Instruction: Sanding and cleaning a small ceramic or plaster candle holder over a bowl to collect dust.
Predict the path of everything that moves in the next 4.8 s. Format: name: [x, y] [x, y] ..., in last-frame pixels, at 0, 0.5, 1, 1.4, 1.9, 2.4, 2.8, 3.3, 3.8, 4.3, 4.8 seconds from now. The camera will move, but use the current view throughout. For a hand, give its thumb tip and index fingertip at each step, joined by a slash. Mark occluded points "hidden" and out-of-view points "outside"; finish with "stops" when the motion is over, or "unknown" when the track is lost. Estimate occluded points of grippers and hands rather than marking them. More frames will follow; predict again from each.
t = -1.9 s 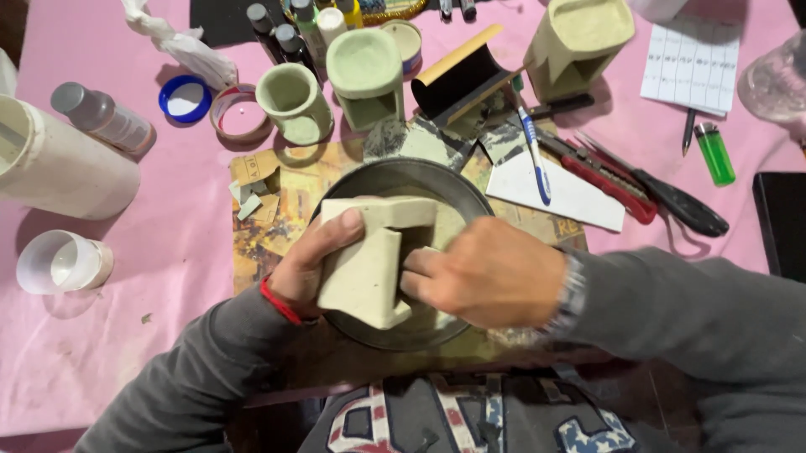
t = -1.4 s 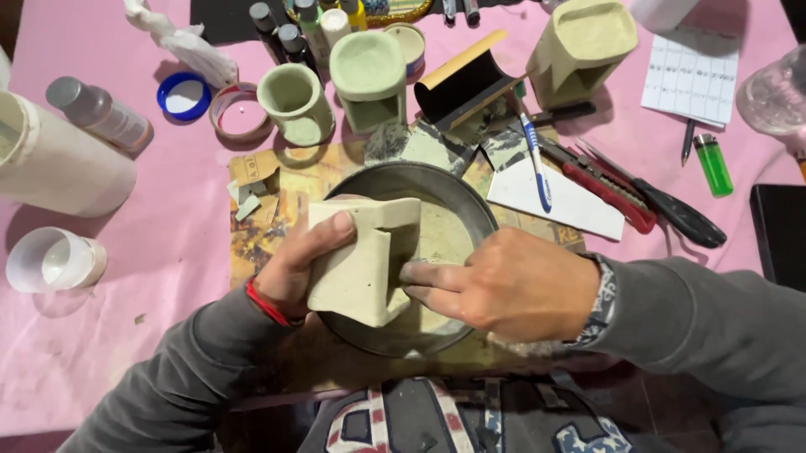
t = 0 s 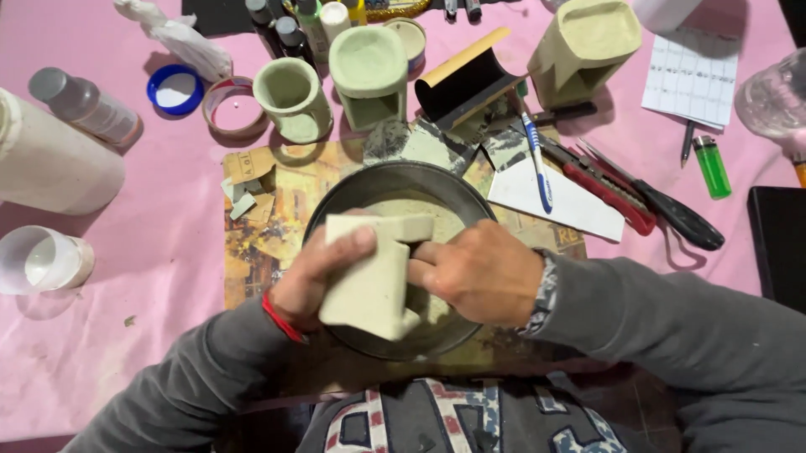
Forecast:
square cream plaster candle holder: [373, 273] [366, 278] [375, 275] [377, 280] [368, 278] [369, 278] [372, 276] [367, 278] [371, 272] [380, 290] [365, 280]
left hand: [365, 237]/[398, 232] [354, 240]/[383, 228] [364, 238]/[394, 226] [365, 239]/[399, 240] [352, 247]/[381, 232] [351, 245]/[384, 229] [358, 242]/[384, 224] [354, 246]/[382, 227] [361, 238]/[388, 229] [370, 256]/[395, 242] [345, 254]/[375, 228]
right hand: [439, 283]/[416, 274] [452, 292]/[423, 275] [436, 286]/[416, 276] [429, 290]/[409, 281] [442, 305]/[407, 297] [448, 294]/[414, 283] [439, 286]/[423, 277] [440, 295]/[422, 292] [442, 287]/[420, 273] [447, 302]/[430, 290] [464, 309]/[417, 296]

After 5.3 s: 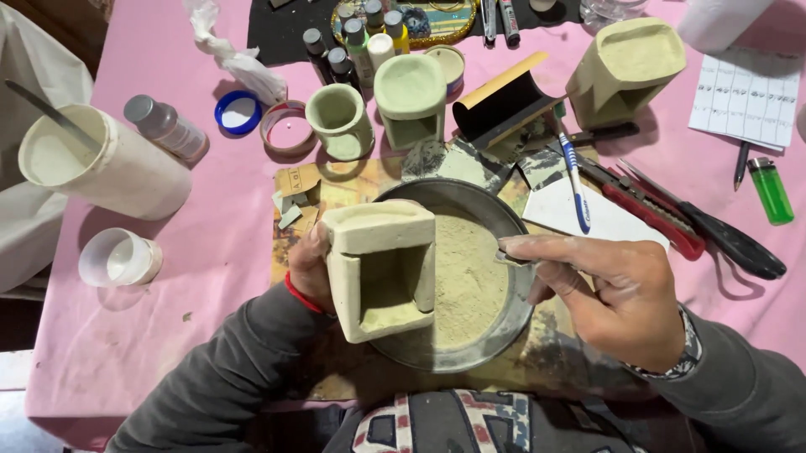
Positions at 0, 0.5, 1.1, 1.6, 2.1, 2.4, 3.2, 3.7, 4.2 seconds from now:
square cream plaster candle holder: [380, 268] [382, 261] [383, 256] [378, 253] [382, 255] [381, 252] [392, 260] [399, 275] [402, 255]
small folded sandpaper piece: [513, 253] [465, 284] [427, 278] [421, 286] hidden hidden hidden hidden [506, 238]
left hand: [316, 229]/[380, 211] [323, 248]/[398, 203] [362, 290]/[391, 192] [367, 295]/[379, 185] [378, 305]/[387, 189] [375, 298]/[383, 188] [399, 324]/[391, 196] [403, 343]/[400, 209] [413, 303]/[390, 196]
right hand: [545, 266]/[517, 248] [491, 288]/[463, 273] [417, 285]/[396, 281] [421, 290]/[400, 288] [426, 295]/[406, 296] [423, 286]/[404, 285] [429, 296]/[410, 300] [437, 309]/[415, 305] [532, 258]/[501, 235]

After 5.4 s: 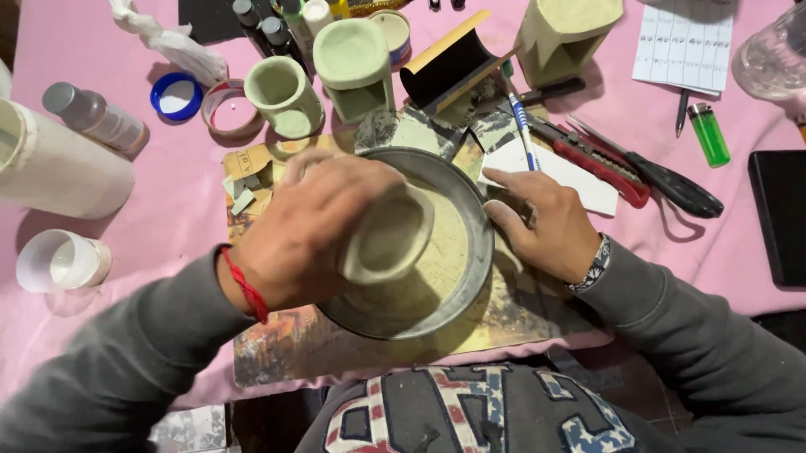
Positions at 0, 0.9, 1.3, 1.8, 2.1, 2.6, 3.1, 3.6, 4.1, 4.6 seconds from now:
square cream plaster candle holder: [382, 234] [380, 248] [401, 224] [386, 232] [365, 219] [350, 239] [361, 239] [375, 242] [367, 235] [359, 208]
blue and white toothbrush: [521, 123] [521, 123] [521, 123] [521, 123] [521, 123] [521, 123] [514, 121] [534, 113] [522, 259] [408, 285]
curled tan and black sandpaper sheet: [452, 65] [452, 65] [452, 65] [452, 65] [452, 65] [452, 65] [452, 65] [428, 53] [437, 44] [437, 44]
left hand: [377, 271]/[393, 173] [376, 182]/[410, 204] [322, 231]/[367, 187] [294, 230]/[367, 201] [282, 214]/[370, 193] [343, 295]/[338, 192] [339, 296]/[351, 187] [327, 259]/[374, 199] [322, 240]/[376, 202] [346, 237]/[344, 171]
right hand: [505, 204]/[492, 167] [383, 333]/[415, 172] [401, 264]/[423, 147] [393, 235]/[379, 197] [380, 279]/[354, 141] [460, 155]/[472, 91] [523, 146]/[538, 139] [589, 180]/[587, 147] [548, 336]/[551, 277] [442, 293]/[428, 267]

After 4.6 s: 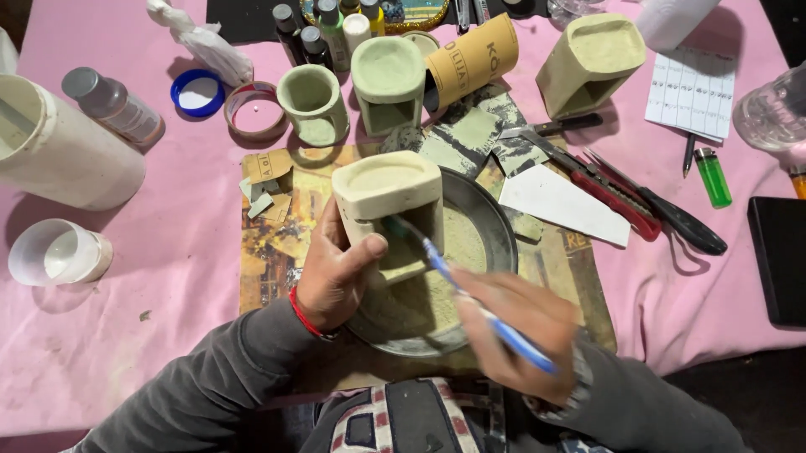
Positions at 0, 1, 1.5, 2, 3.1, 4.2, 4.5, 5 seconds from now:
square cream plaster candle holder: [389, 214] [381, 199] [370, 200] [377, 207] [388, 230] [372, 196] [371, 198] [357, 195]
blue and white toothbrush: [463, 292] [469, 290] [455, 301] [469, 285] [480, 319] [482, 314] [483, 306] [518, 286]
left hand: [379, 241]/[373, 176] [393, 256]/[355, 170] [387, 252]/[345, 170] [390, 253]/[355, 172] [393, 256]/[373, 192] [380, 241]/[341, 161] [380, 238]/[340, 160] [355, 218]/[334, 159]
right hand: [471, 303]/[459, 277] [459, 300]/[438, 275] [461, 324]/[447, 289] [475, 299]/[453, 263] [479, 335]/[456, 293] [496, 316]/[463, 296] [501, 304]/[469, 291] [541, 297]/[502, 280]

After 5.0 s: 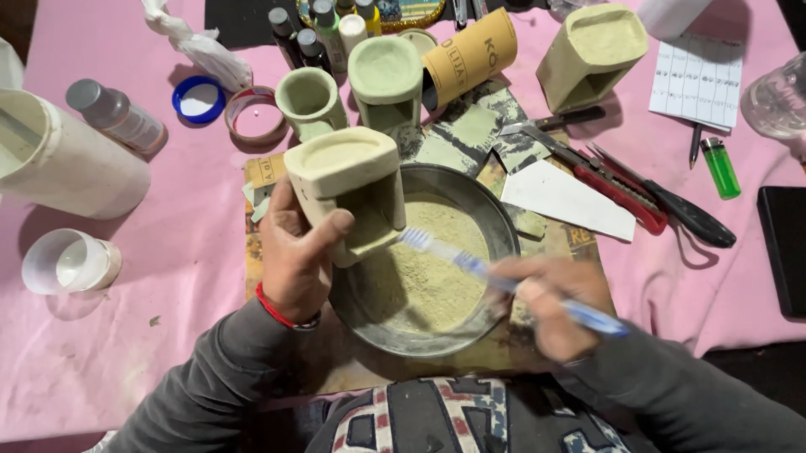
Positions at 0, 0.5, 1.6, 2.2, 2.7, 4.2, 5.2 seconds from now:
square cream plaster candle holder: [346, 194] [366, 204] [382, 240] [391, 258] [382, 252] [373, 239] [389, 276]
blue and white toothbrush: [510, 282] [488, 259] [451, 303] [482, 258] [499, 257] [507, 266] [487, 238]
left hand: [345, 217]/[323, 158] [325, 184]/[364, 167] [351, 224]/[394, 225] [355, 236]/[402, 237] [348, 233]/[391, 231] [366, 261]/[395, 244] [364, 287]/[391, 278]
right hand: [533, 293]/[495, 276] [499, 325]/[483, 303] [464, 296]/[467, 298] [467, 272]/[475, 273] [489, 279]/[497, 282] [509, 276]/[506, 281] [484, 271]/[480, 273]

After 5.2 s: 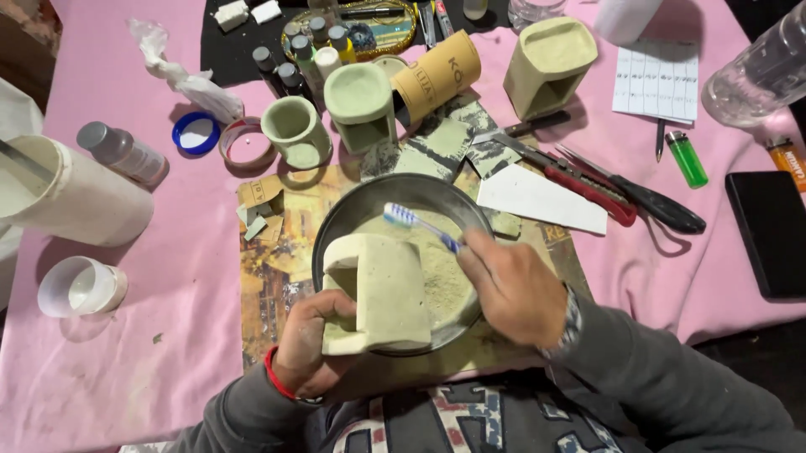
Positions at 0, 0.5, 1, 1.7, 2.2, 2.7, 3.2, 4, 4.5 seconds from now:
square cream plaster candle holder: [375, 293] [368, 288] [367, 286] [361, 266] [357, 262] [366, 252] [362, 251] [364, 236] [362, 241]
blue and white toothbrush: [462, 250] [478, 271] [477, 268] [477, 270] [466, 265] [461, 248] [458, 249] [461, 268] [451, 281]
left hand: [351, 305]/[377, 295] [343, 304]/[373, 290] [351, 292]/[377, 276] [354, 279]/[350, 210] [350, 287]/[349, 207] [340, 276]/[356, 193] [332, 271]/[358, 193] [335, 259]/[339, 186] [351, 257]/[350, 182]
right hand: [461, 282]/[459, 285] [478, 295]/[475, 304] [480, 300]/[480, 309] [475, 280]/[472, 271] [469, 268]/[473, 261] [464, 258]/[478, 259] [460, 262]/[467, 261] [462, 277]/[472, 287] [459, 277]/[466, 282]

